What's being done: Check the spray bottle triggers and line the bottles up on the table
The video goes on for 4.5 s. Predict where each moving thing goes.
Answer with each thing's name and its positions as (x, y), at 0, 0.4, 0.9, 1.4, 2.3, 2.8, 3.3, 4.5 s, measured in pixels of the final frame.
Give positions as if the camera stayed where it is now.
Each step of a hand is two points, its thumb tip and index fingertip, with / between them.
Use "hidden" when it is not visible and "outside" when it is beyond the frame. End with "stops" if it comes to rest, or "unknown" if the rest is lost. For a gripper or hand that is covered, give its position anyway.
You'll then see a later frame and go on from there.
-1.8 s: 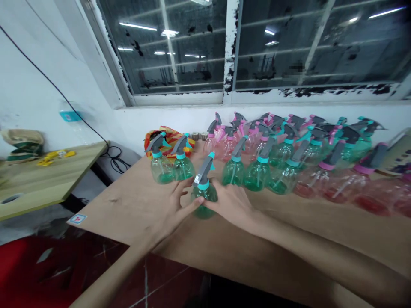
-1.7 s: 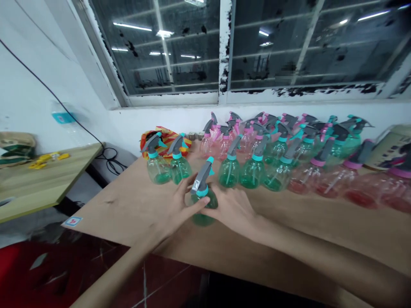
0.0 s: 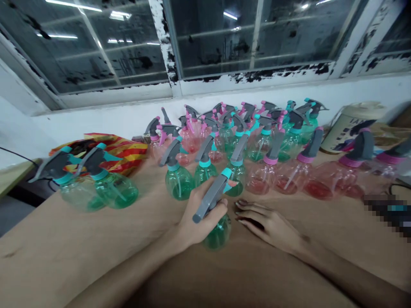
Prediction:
green spray bottle with gray trigger: (214, 214) (214, 215) (213, 214) (213, 213) (212, 211) (212, 210) (204, 216) (201, 259)
right hand: (245, 224)/(234, 219) (245, 224)/(235, 214) (245, 225)/(235, 216) (245, 225)/(235, 217) (245, 224)/(236, 217) (245, 224)/(235, 218) (246, 233)/(236, 220) (245, 257)/(240, 223)

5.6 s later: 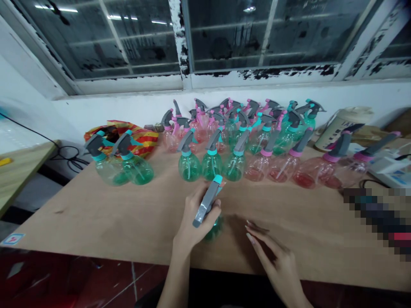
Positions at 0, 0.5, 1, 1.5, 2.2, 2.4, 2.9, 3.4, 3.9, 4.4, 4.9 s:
green spray bottle with gray trigger: (208, 213) (210, 213) (211, 213) (211, 214) (173, 205) (156, 192) (157, 166) (157, 161) stops
left hand: (216, 202)/(223, 192) (220, 200)/(224, 192) (223, 199)/(224, 189) (226, 216)/(204, 172) (183, 214)/(178, 197) (164, 198)/(158, 186) (161, 171)/(156, 162) (160, 167)/(158, 157) (157, 168)/(157, 159) (151, 173)/(143, 161) (194, 159)/(186, 151)
right hand: (253, 242)/(246, 230) (255, 228)/(250, 222) (245, 230)/(239, 222) (242, 230)/(236, 222) (233, 240)/(232, 220) (233, 242)/(233, 221) (235, 243)/(233, 223) (234, 242)/(233, 223) (234, 242)/(233, 222) stops

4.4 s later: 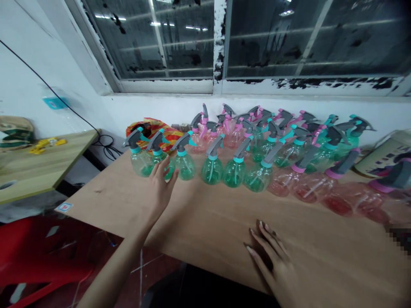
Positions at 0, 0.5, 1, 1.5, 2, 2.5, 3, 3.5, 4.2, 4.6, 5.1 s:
green spray bottle with gray trigger: (213, 163) (213, 161) (203, 189) (228, 212) (233, 218) (233, 216) (232, 216) (233, 214) (233, 213) (233, 211) (230, 213)
left hand: (180, 169)/(174, 156) (219, 162)/(211, 152) (211, 192)/(200, 183) (246, 218)/(232, 183) (240, 212)/(249, 194) (242, 209)/(250, 198) (242, 209)/(249, 200) (241, 207)/(246, 190) (242, 205)/(246, 192) (243, 200)/(244, 197) (241, 205)/(250, 191)
right hand: (252, 252)/(252, 232) (251, 249)/(251, 230) (251, 249)/(252, 229) (266, 238)/(266, 220) stops

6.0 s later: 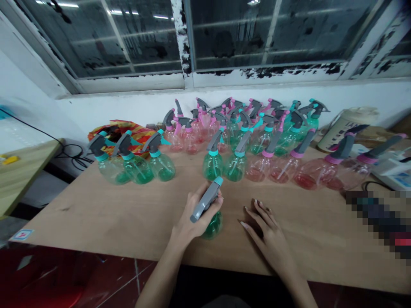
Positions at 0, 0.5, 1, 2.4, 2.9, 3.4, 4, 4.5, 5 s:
green spray bottle with gray trigger: (208, 211) (210, 211) (209, 212) (213, 215) (215, 216) (214, 214) (208, 215) (183, 174) (183, 159)
left hand: (221, 197)/(221, 199) (217, 203)/(228, 190) (218, 204)/(229, 192) (225, 201)/(231, 194) (228, 201)/(232, 199) (232, 218)/(226, 186) (214, 217)/(208, 203) (189, 171)/(182, 168) (188, 157)/(183, 153)

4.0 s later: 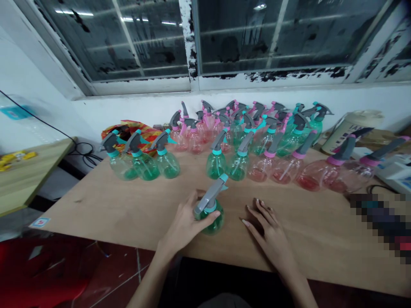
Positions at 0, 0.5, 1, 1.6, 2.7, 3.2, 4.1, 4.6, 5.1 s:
green spray bottle with gray trigger: (210, 209) (187, 171) (187, 157) stops
green spray bottle with gray trigger: (217, 157) (217, 157) (217, 157) (217, 157) (212, 178) (219, 199) (219, 201) (216, 206) (214, 207)
left hand: (216, 212)/(210, 198) (193, 168)/(186, 166) (193, 155)/(188, 152) (184, 165)/(172, 150) (219, 183)/(208, 171) (234, 206)/(217, 172) (227, 189)/(233, 179) (228, 192)/(231, 185) (227, 196)/(231, 181)

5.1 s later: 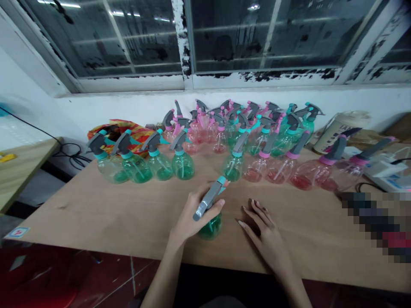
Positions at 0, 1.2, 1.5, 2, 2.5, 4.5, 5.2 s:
left hand: (222, 199)/(226, 184) (218, 202)/(226, 186) (217, 202)/(226, 184) (220, 200)/(226, 195) (219, 201)/(225, 185) (218, 202)/(227, 186) (227, 198)/(227, 181)

